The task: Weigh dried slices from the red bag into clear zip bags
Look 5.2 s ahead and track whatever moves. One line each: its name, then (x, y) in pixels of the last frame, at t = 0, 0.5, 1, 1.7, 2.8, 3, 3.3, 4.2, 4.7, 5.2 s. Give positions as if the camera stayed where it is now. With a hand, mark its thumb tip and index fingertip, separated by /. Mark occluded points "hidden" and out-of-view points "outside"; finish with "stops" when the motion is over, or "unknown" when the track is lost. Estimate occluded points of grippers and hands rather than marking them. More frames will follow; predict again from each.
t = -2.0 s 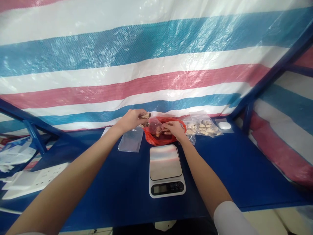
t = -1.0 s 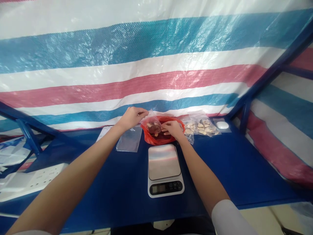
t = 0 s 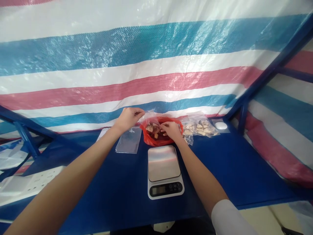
clear zip bag: (151, 125) (151, 123) (151, 123) (152, 122) (153, 122) (153, 121) (154, 119) (151, 116) (153, 118) (151, 134)
left hand: (145, 113)/(145, 117) (145, 112)/(146, 116) (147, 114)/(146, 116) (147, 112)/(146, 115) (148, 112)/(147, 116) (149, 111)/(147, 115) (150, 109)/(148, 112) (145, 107)/(143, 111) (142, 111)/(141, 114) (141, 129)/(142, 131)
right hand: (161, 125)/(160, 128) (160, 125)/(159, 127) (162, 124)/(160, 126) (162, 126)/(161, 127) (161, 127)/(161, 129) (161, 126)/(161, 128) (161, 125)/(160, 127) (163, 122)/(161, 124) (168, 122)/(166, 123) (162, 127)/(162, 126)

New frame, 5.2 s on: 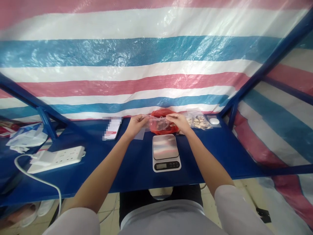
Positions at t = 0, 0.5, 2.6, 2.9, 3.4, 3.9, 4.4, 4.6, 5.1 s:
clear zip bag: (157, 123) (152, 127) (135, 128) stops
left hand: (150, 118)/(149, 120) (143, 125)/(143, 127) (140, 140)/(142, 135) (140, 139)/(142, 135) (140, 138)/(141, 134) (144, 136)/(145, 133) (145, 137)/(145, 132) stops
right hand: (166, 117)/(165, 117) (163, 120)/(162, 121) (137, 124)/(134, 124) (139, 129)/(137, 127) (140, 127)/(137, 125) (165, 126)/(160, 124) (195, 126)/(191, 120) stops

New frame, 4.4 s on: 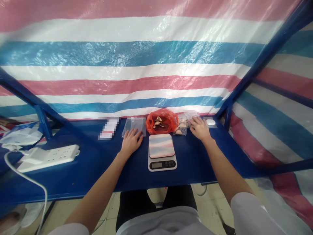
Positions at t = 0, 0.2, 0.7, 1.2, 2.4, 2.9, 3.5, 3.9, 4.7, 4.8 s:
clear zip bag: (192, 119) (192, 119) (192, 119) (192, 119) (167, 119) (160, 120) (157, 123) (152, 135) (150, 136) (150, 136)
left hand: (142, 136)/(143, 132) (143, 136)/(143, 131) (143, 136)/(143, 131) (143, 136)/(143, 131) (147, 129)/(150, 125) (154, 123)/(148, 119) (156, 128)/(152, 122) (151, 136)/(153, 131) (150, 131)/(150, 133) (151, 130)/(151, 135)
right hand: (191, 126)/(188, 120) (192, 126)/(190, 119) (192, 126)/(189, 121) (191, 126)/(188, 123) (173, 121)/(174, 117) (170, 122)/(171, 122) (169, 121)/(168, 118) (157, 125)/(156, 123) (153, 129)/(151, 128) (153, 129)/(151, 128)

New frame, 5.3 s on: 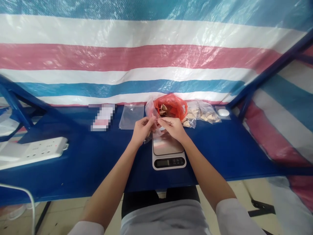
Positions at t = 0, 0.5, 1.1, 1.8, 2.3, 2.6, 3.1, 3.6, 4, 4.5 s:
clear zip bag: (155, 128) (153, 132) (155, 133) (158, 131) (157, 129) (158, 130) (153, 132) (152, 124) (155, 114) (157, 103)
left hand: (156, 117)/(155, 125) (155, 123)/(155, 127) (157, 124)/(156, 130) (158, 126)/(155, 130) (156, 122)/(154, 128) (158, 122)/(158, 125) (150, 126)/(147, 129) (150, 126)/(147, 112) (151, 131)/(150, 122) (151, 111)/(147, 106)
right hand: (159, 121)/(155, 121) (159, 124)/(156, 123) (156, 130)/(155, 127) (162, 123)/(162, 125) (163, 122)/(161, 122) (162, 124)/(160, 124) (164, 123)/(163, 124) (160, 115)/(158, 117) (165, 103)/(163, 103) (179, 97)/(175, 95)

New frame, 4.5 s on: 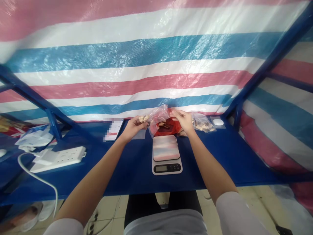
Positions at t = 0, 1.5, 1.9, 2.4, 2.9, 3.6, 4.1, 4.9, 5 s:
clear zip bag: (156, 117) (159, 116) stops
left hand: (150, 124)/(148, 120) (155, 113)/(154, 112) (158, 112)/(156, 112) (160, 112)/(159, 111) (159, 108)/(159, 111) (156, 106)/(156, 109) (156, 104)/(155, 107) stops
right hand: (172, 112)/(170, 110) (168, 116)/(167, 117) stops

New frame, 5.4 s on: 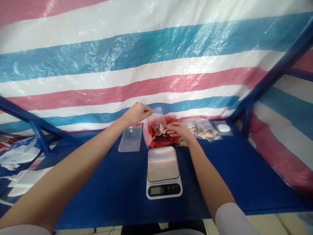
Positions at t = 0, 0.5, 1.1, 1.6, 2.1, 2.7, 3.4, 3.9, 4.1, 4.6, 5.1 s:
clear zip bag: (157, 123) (158, 123) (159, 122) (162, 122) (159, 123) (161, 121) (164, 119) (162, 118) (163, 121) (160, 123) (157, 131)
left hand: (154, 112)/(150, 118) (155, 114)/(152, 119) (155, 113)/(152, 118) (159, 115)/(156, 120) (155, 114)/(152, 119) (158, 112)/(154, 117) (161, 113)/(158, 118) (159, 110)/(156, 116) (159, 113)/(155, 118) (152, 117)/(147, 123) (144, 128)/(144, 130)
right hand: (167, 126)/(166, 127) (169, 125)/(169, 126) (169, 126)/(169, 126) (171, 127)/(172, 128) (166, 129)/(167, 130) (170, 124)/(170, 125) (171, 124)/(171, 126) (172, 123)/(171, 124) (172, 123)/(171, 125) (173, 122)/(172, 122) (167, 122)/(168, 123)

